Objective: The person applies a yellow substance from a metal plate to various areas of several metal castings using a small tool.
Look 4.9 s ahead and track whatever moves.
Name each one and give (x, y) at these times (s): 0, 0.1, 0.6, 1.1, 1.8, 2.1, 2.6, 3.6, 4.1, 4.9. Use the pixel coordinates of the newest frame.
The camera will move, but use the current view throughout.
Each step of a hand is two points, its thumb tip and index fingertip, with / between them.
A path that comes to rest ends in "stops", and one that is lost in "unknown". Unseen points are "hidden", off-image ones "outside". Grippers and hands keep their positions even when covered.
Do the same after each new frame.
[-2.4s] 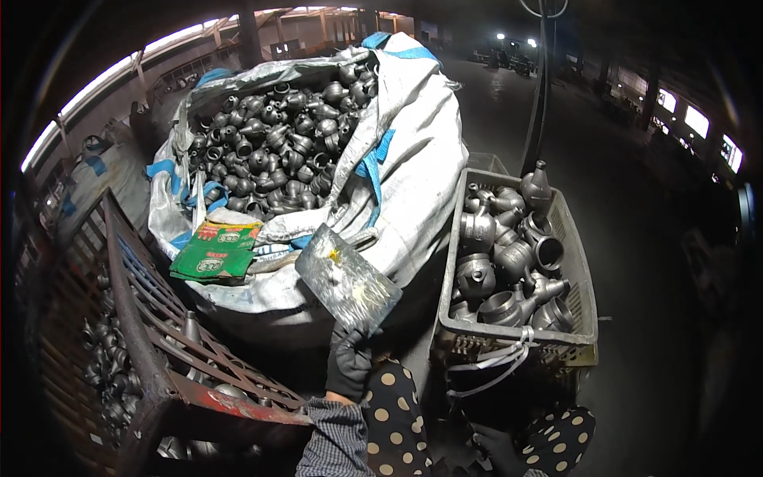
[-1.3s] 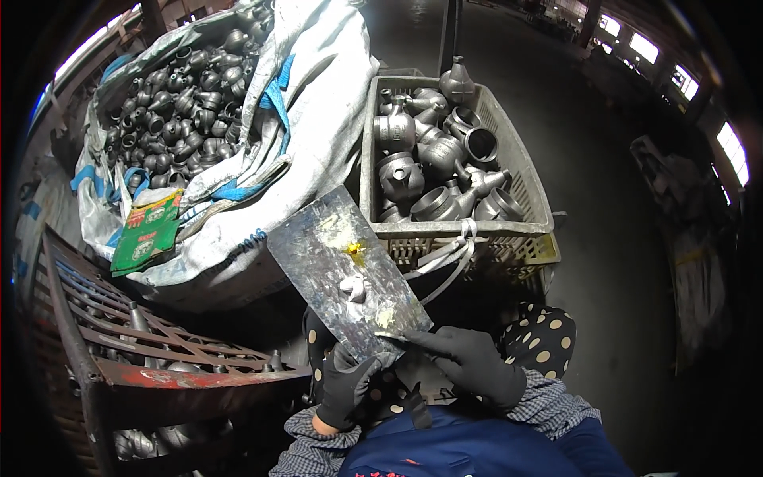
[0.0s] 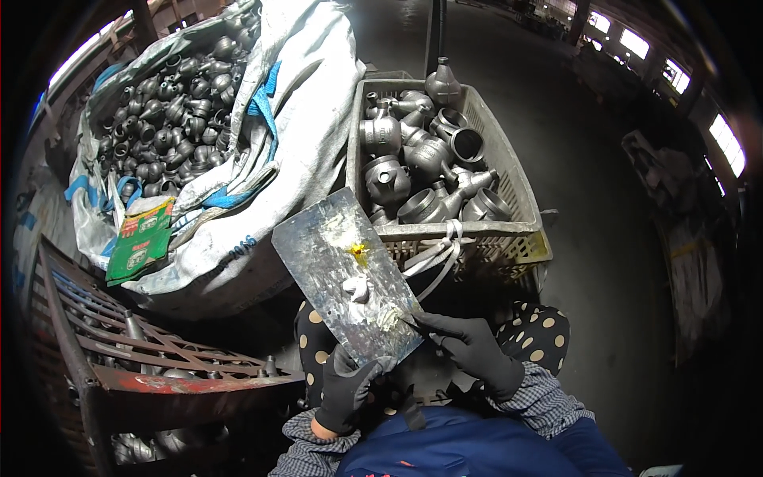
paste-smeared metal plate: (348, 279) (349, 280) (355, 278) (360, 281) (280, 252) (257, 219) (241, 211) stops
thin metal spatula tool: (409, 320) (406, 327) (410, 322) (407, 342) (421, 325) (435, 332) (426, 338) (426, 343) (533, 315) (499, 328)
rounded metal casting: (386, 180) (386, 180) (386, 180) (386, 180) (386, 180) (386, 180) (386, 180) (381, 167) (468, 316) (452, 357)
left hand: (375, 360)/(365, 333) (376, 359)/(366, 332) (381, 360)/(370, 333) (380, 359)/(369, 333) (307, 308)/(294, 285) (271, 247)/(270, 236) (231, 249)/(212, 250) (381, 164)/(383, 155) (457, 326)/(460, 301) (418, 331)/(423, 315)
right hand: (437, 338)/(419, 316) (434, 341)/(415, 320) (435, 342)/(414, 322) (441, 348)/(420, 329) (443, 342)/(428, 321) (454, 345)/(443, 332) (438, 350)/(427, 341) (444, 349)/(433, 340) (495, 340)/(501, 301) (461, 362)/(467, 322)

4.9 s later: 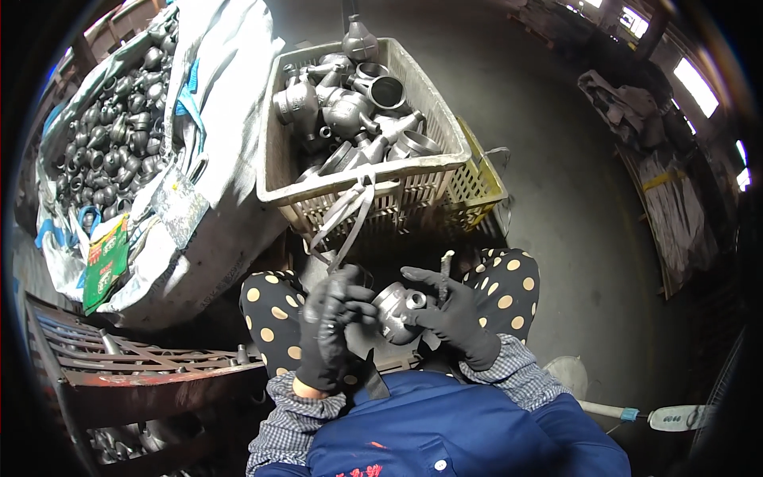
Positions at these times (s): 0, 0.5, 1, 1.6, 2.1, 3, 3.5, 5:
thin metal spatula tool: (445, 274) (426, 252) (394, 307) (389, 313) (387, 309) (387, 316) stops
rounded metal casting: (398, 314) (401, 310) (361, 291) (359, 295) (358, 293) (355, 295) (357, 297) (361, 298)
left hand: (349, 289)/(358, 273) (389, 330)/(392, 307) (364, 326)/(363, 292) (364, 330)/(362, 302) (367, 330)/(364, 306) (363, 327)/(367, 318) (373, 344)/(372, 321) (373, 333)/(372, 316)
right hand: (408, 318)/(408, 273) (415, 300)/(409, 250) (431, 334)/(410, 306) (423, 336)/(405, 312) (419, 341)/(401, 311) (412, 337)/(398, 316) (415, 337)/(397, 314) (424, 337)/(398, 317)

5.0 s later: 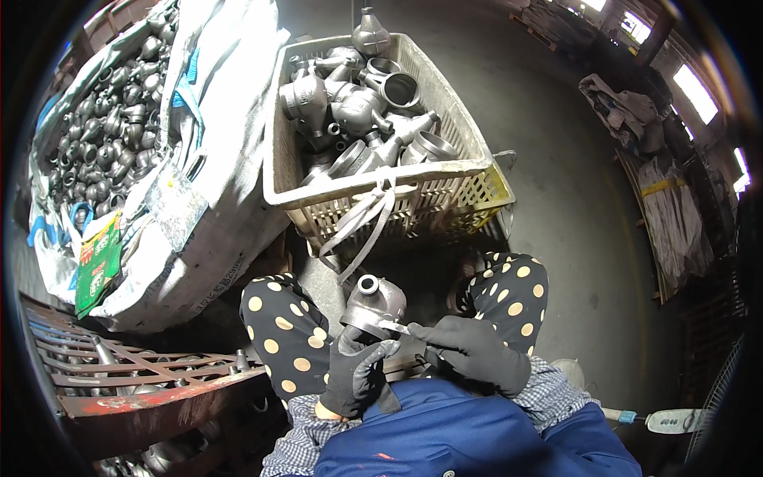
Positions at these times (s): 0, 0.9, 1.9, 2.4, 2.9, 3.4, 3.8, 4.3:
thin metal spatula tool: (399, 328) (400, 332) (404, 333) (410, 330) (412, 330) (423, 296) (439, 278) (411, 338)
rounded metal casting: (373, 306) (375, 309) (379, 311) (383, 310) (385, 311) (389, 316) (405, 328) (386, 310)
right hand: (438, 347)/(414, 327) (440, 348)/(416, 329) (438, 349)/(417, 331) (438, 347)/(419, 327) (431, 344)/(415, 326) (441, 329)/(431, 304) (435, 313)/(432, 274) (427, 355)/(412, 344)

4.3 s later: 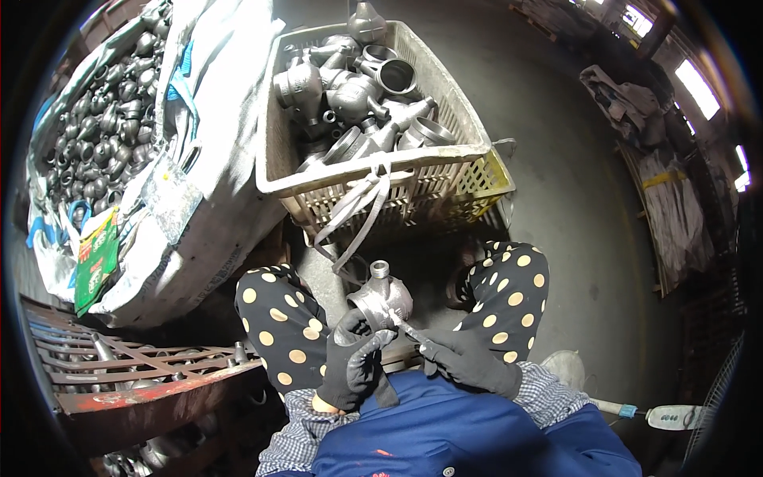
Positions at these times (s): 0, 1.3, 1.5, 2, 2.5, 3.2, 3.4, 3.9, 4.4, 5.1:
thin metal spatula tool: (408, 329) (443, 274) (423, 292) (408, 335) (454, 301) (465, 275) (470, 266) (461, 261) (452, 268) (453, 267)
rounded metal casting: (381, 301) (393, 312) (393, 315) (396, 317) (405, 324) (411, 322) (410, 320) (406, 316) stops
left hand: (390, 337)/(384, 316) (393, 339)/(389, 323) (391, 335)/(387, 326) (387, 321)/(382, 334) (392, 350)/(392, 328) (400, 351)/(384, 304) (405, 354)/(401, 324) (394, 346)/(380, 321) (400, 335)/(378, 291) (393, 342)/(380, 293)
right hand: (424, 346)/(409, 335) (433, 310)/(428, 278) (420, 322)/(420, 278) (404, 347)/(400, 325) (422, 326)/(421, 309) (429, 311)/(425, 295) (432, 304)/(428, 291) (423, 303)/(420, 287) stops

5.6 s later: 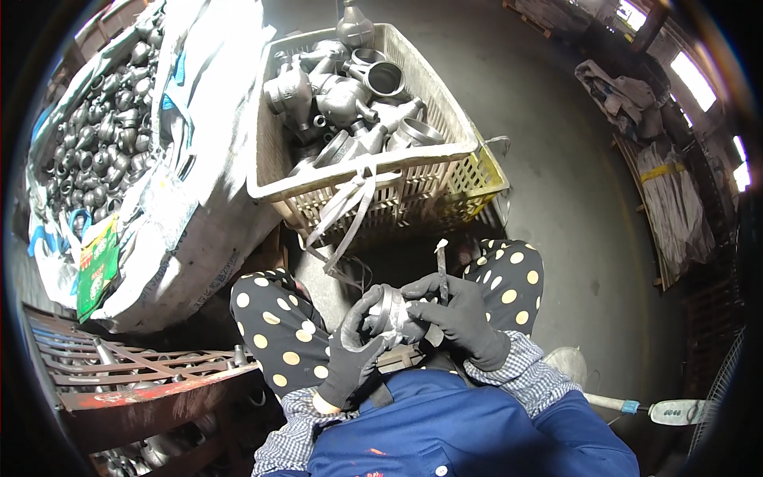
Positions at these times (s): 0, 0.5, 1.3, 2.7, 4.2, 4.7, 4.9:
thin metal spatula tool: (442, 271) (418, 302) (398, 285) (389, 318) (379, 308) (374, 316) (378, 318)
rounded metal casting: (396, 316) (391, 319) (381, 304) (355, 294) stops
left hand: (391, 336)/(374, 292) (378, 318)/(363, 289) (372, 329)/(377, 311) (362, 326)/(367, 307) (365, 330)/(371, 311) stops
right hand: (413, 307)/(408, 292) (397, 325)/(397, 310) (428, 312)/(415, 277) (417, 330)/(401, 310) (420, 331)/(396, 305) (413, 345)/(390, 320) (421, 341)/(398, 317)

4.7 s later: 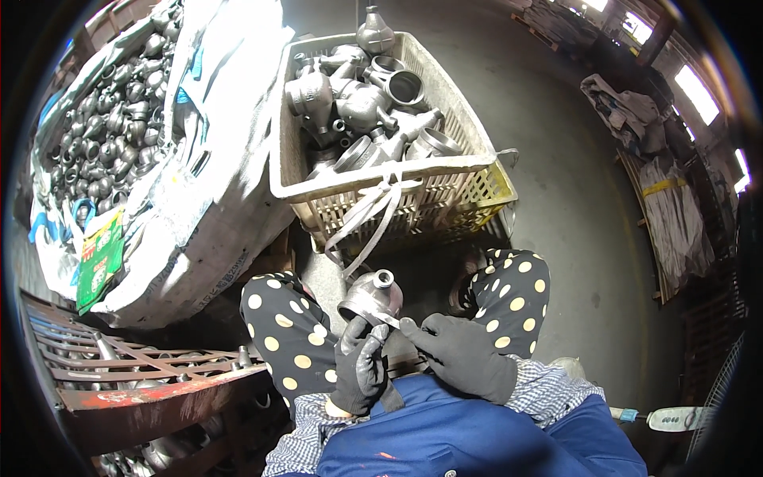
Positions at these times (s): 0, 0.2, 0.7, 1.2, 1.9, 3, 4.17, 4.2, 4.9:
thin metal spatula tool: (389, 321) (394, 323) (400, 317) (402, 315) (407, 318) (430, 286) (479, 271) (477, 272) (496, 263)
rounded metal casting: (372, 301) (370, 300) (373, 299) (373, 298) (375, 300) (414, 321) (442, 305) (439, 306) (429, 306)
left hand: (382, 335)/(384, 318) (378, 333)/(385, 319) (380, 333)/(385, 312) (383, 330)/(385, 311) (387, 334)/(386, 314) (408, 349)/(384, 306) (405, 332)/(393, 309) (409, 330)/(397, 305) (394, 319)/(382, 294)
right hand: (426, 350)/(405, 325) (435, 346)/(414, 322) (437, 336)/(414, 316) (429, 332)/(409, 311) (421, 325)/(405, 305) (419, 313)/(413, 291) (450, 290)/(452, 278) (447, 293)/(449, 281) (459, 287)/(457, 278)

